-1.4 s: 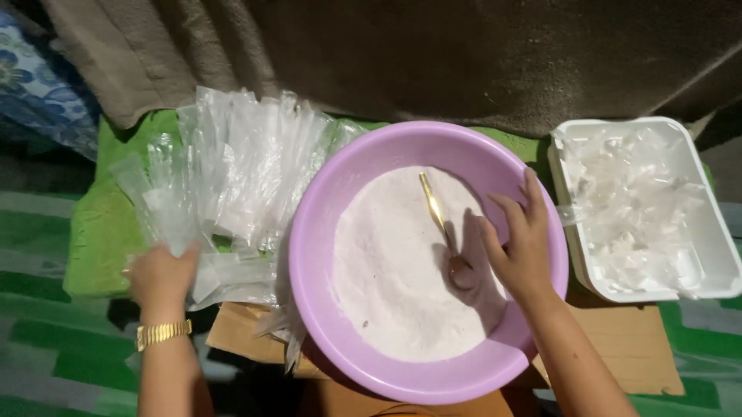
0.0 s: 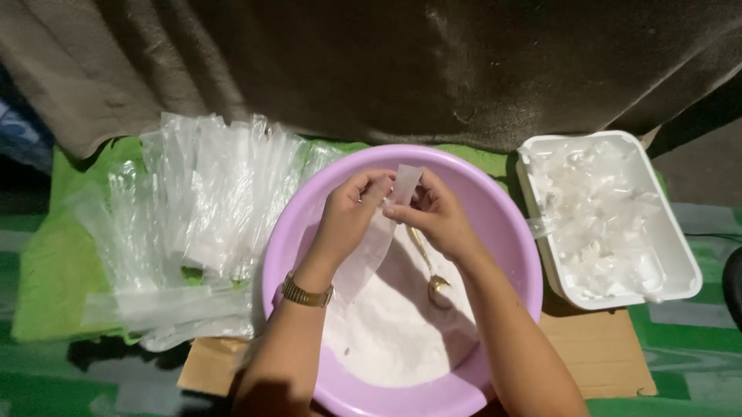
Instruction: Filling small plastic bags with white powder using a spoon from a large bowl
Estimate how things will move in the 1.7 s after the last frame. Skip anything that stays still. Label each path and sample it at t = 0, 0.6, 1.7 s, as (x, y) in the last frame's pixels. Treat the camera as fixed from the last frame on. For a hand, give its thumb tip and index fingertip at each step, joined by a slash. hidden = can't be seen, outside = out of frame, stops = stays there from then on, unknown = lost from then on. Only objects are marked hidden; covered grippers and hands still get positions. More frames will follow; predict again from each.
left hand: (389, 189)/(400, 172) (400, 198)/(392, 189) (381, 189)/(367, 218)
right hand: (384, 213)/(394, 185) (394, 204)/(397, 177) (416, 209)/(418, 211)

